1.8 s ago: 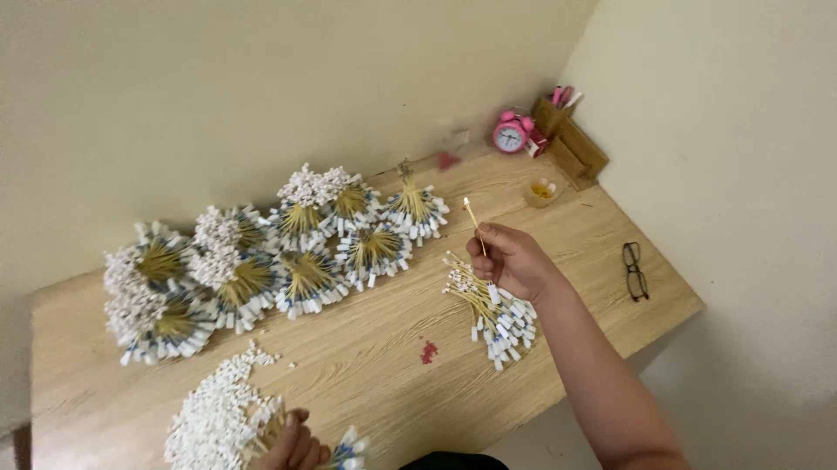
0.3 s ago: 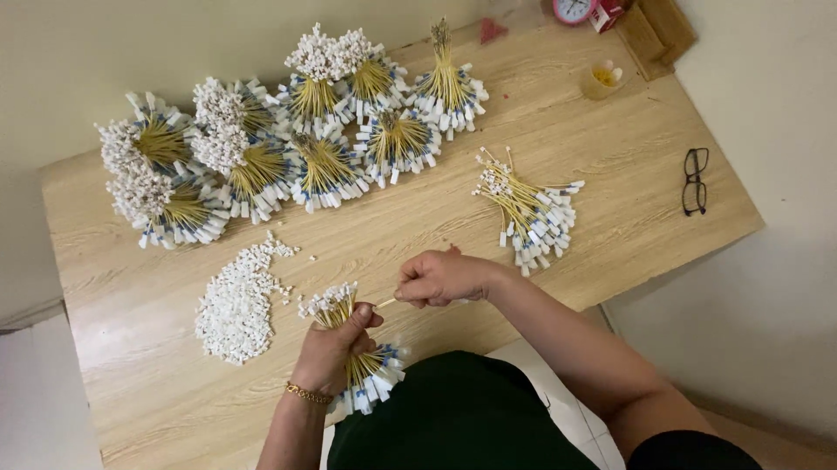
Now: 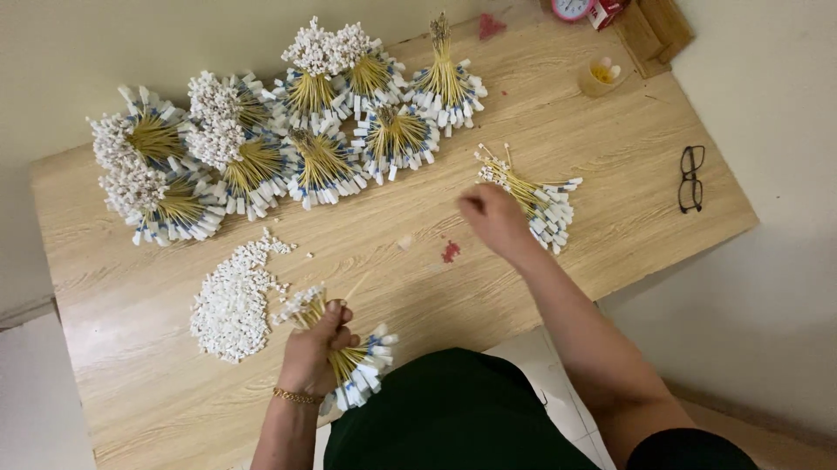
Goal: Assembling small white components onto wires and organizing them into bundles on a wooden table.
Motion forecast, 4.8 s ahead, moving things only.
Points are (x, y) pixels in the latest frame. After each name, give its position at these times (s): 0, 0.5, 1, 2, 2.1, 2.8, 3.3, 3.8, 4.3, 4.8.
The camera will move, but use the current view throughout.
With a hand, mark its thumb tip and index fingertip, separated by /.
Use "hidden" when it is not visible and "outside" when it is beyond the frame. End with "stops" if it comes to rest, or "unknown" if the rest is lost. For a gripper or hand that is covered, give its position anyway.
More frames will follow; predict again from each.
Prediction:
large bundle of yellow wires with white connectors: (336, 345) (342, 348) (342, 350) (340, 326) (339, 327) (344, 329) (338, 331) (340, 334) (332, 327) (323, 327)
single yellow wire with white connector: (370, 270) (375, 278) (378, 280) (374, 259) (376, 262) (366, 286) (359, 289) (368, 295) (359, 285) (338, 267)
left hand: (336, 305)/(342, 310) (343, 306)/(350, 312) (345, 304)/(352, 316) (341, 285)/(345, 291) (342, 284)/(347, 290) (348, 287)/(352, 291) (338, 290)/(347, 296) (347, 291)/(350, 298) (328, 284)/(338, 295) (301, 287)/(320, 273)
right hand: (458, 204)/(458, 208) (462, 263)/(469, 258) (450, 261)/(452, 257) (368, 296)/(363, 272) (360, 294)/(356, 281) (345, 298)/(339, 292) (336, 302)/(335, 296) (361, 303)/(355, 294) (349, 291)/(345, 291) (349, 277)/(345, 278)

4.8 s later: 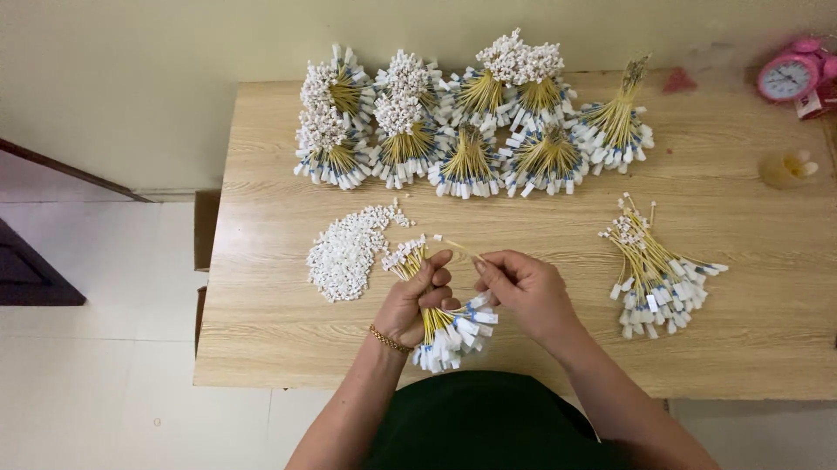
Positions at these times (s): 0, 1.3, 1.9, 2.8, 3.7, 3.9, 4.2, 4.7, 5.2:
large bundle of yellow wires with white connectors: (433, 303) (415, 316) (420, 315) (420, 319) (421, 321) (421, 321) (436, 312) (484, 267) (466, 276)
small bunch of yellow wires: hidden (656, 253) (692, 227) (707, 217) (707, 214) (697, 216) (687, 202) (532, 237) (519, 229)
left hand: (429, 260)/(447, 255) (412, 280)/(421, 284) (420, 281)/(427, 287) (420, 286)/(427, 291) (424, 287)/(431, 292) (425, 287)/(434, 292) (447, 274)/(453, 280) (512, 235)/(504, 245) (472, 228)/(485, 237)
right hand: (482, 268)/(476, 267) (639, 243)/(652, 242) (708, 212)/(716, 210) (732, 191)/(710, 201) (717, 192)/(714, 196) (703, 191)/(703, 193) (687, 192)/(686, 192) (526, 214)/(531, 205) (511, 214)/(516, 209)

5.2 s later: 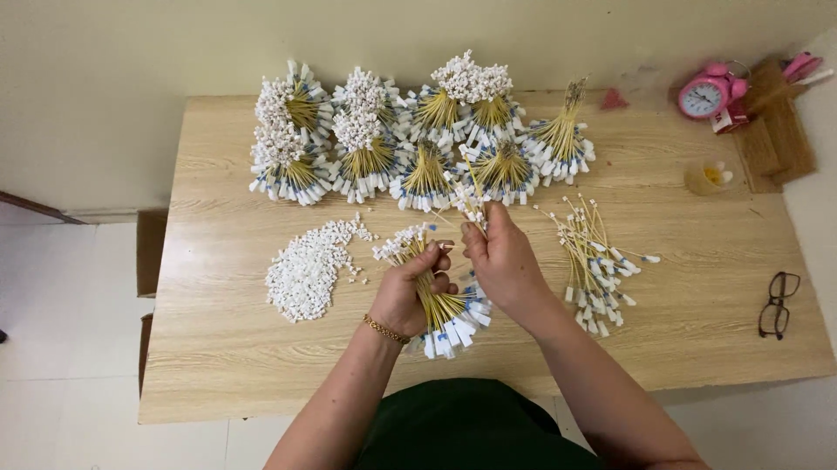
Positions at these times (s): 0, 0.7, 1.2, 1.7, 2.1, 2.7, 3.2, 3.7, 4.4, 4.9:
large bundle of yellow wires with white connectors: (430, 290) (408, 268) (411, 279) (397, 307) (372, 339) (375, 341) (346, 314) (380, 270) (352, 272) (349, 285)
small bunch of yellow wires: (479, 242) (472, 263) (462, 259) (463, 252) (442, 263) (444, 250) (440, 262) (440, 250) (448, 241) (448, 246)
left hand: (433, 242)/(446, 250) (430, 236)/(433, 240) (440, 249)/(439, 246) (416, 268)/(416, 262) (379, 301)/(383, 296) (385, 304)/(388, 298) (360, 274)/(365, 274) (425, 244)/(416, 266) (370, 232)/(376, 236) (359, 246)/(367, 250)
right hand: (470, 228)/(475, 222) (457, 236)/(453, 233) (454, 238)/(448, 244) (447, 240)/(449, 238) (432, 273)/(435, 241) (438, 235)/(436, 231) (427, 239)/(425, 230) (416, 273)/(404, 259) (424, 259)/(422, 258) (423, 251)/(418, 245)

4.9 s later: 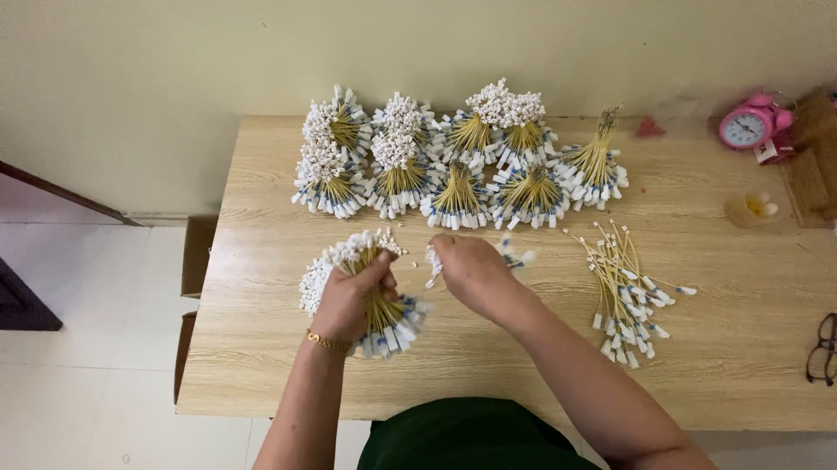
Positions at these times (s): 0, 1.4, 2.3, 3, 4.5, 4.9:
large bundle of yellow wires with white connectors: (377, 292) (423, 293) (416, 311) (420, 322) (415, 320) (413, 317)
small bunch of yellow wires: (473, 261) (452, 277) hidden hidden hidden hidden
left hand: (389, 256)/(395, 261) (462, 287)/(453, 276) (415, 268)/(430, 279) (434, 293)/(439, 296) (419, 293)/(441, 275) (407, 292)/(434, 268)
right hand: (448, 265)/(444, 259) (429, 254)/(424, 239) (412, 274)/(399, 248) (421, 272)/(413, 257) (407, 238)/(416, 261) (433, 201)/(403, 206)

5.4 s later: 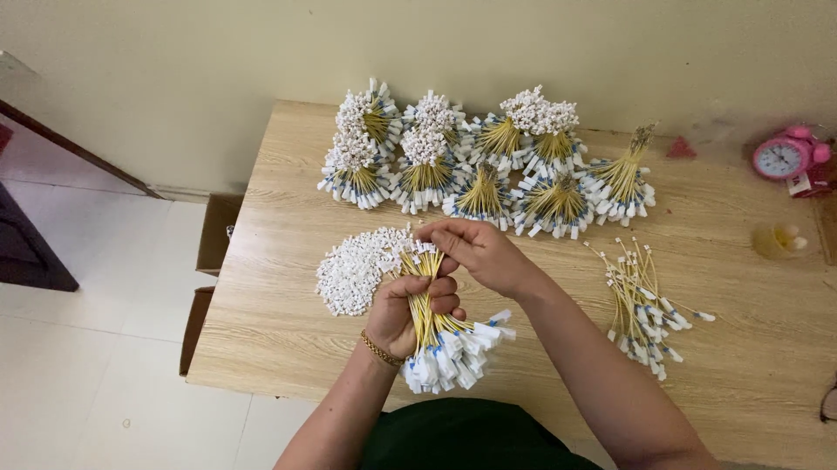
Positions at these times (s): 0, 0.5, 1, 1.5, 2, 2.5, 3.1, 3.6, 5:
large bundle of yellow wires with white connectors: (433, 315) (440, 323) (448, 323) (408, 321) (411, 325) (417, 326) (414, 332) (416, 338) (451, 292)
small bunch of yellow wires: hidden hidden hidden hidden (648, 302) (682, 269) (750, 248) (590, 250) (492, 258)
left hand: (426, 284)/(457, 262) (445, 289)/(465, 280) (464, 295)/(465, 296) (407, 284)/(416, 291) (418, 293)/(426, 299) (425, 293)/(433, 300) (422, 297)/(429, 304) (423, 305)/(429, 308) (480, 268)/(478, 271)
right hand: (433, 234)/(418, 232) (478, 191)/(435, 184) (432, 274)/(413, 261) (659, 302)/(667, 293) (616, 283)/(647, 282) (678, 258)/(684, 273) (747, 233)/(707, 256) (582, 236)/(561, 241) (465, 278)/(468, 278)

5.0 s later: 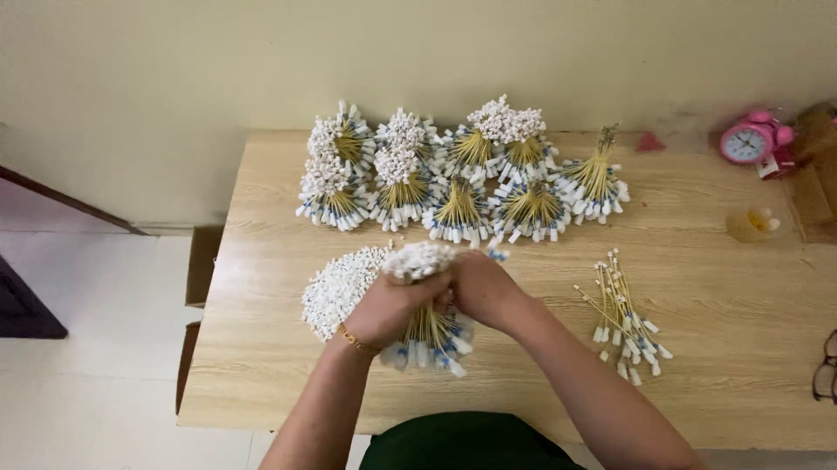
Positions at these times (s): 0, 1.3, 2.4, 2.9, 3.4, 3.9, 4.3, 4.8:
large bundle of yellow wires with white connectors: (424, 308) (429, 315) (427, 325) (431, 333) (438, 338) (438, 364) (418, 346) (423, 352)
small bunch of yellow wires: (625, 321) (625, 321) (625, 321) (625, 321) (625, 321) (625, 321) (619, 311) (612, 308)
left hand: (450, 282)/(450, 284) (429, 287)/(445, 293) (456, 285)/(448, 276) (454, 304)/(449, 283) (461, 311)/(457, 297) (438, 335)/(446, 319) (418, 307)/(430, 306) (428, 316)/(438, 316)
right hand: (443, 291)/(446, 290) (483, 239)/(483, 200) (438, 281)/(433, 269) (442, 284)/(436, 259) (445, 290)/(449, 273) (419, 311)/(403, 298) (593, 309)/(642, 282) (602, 302)/(613, 304)

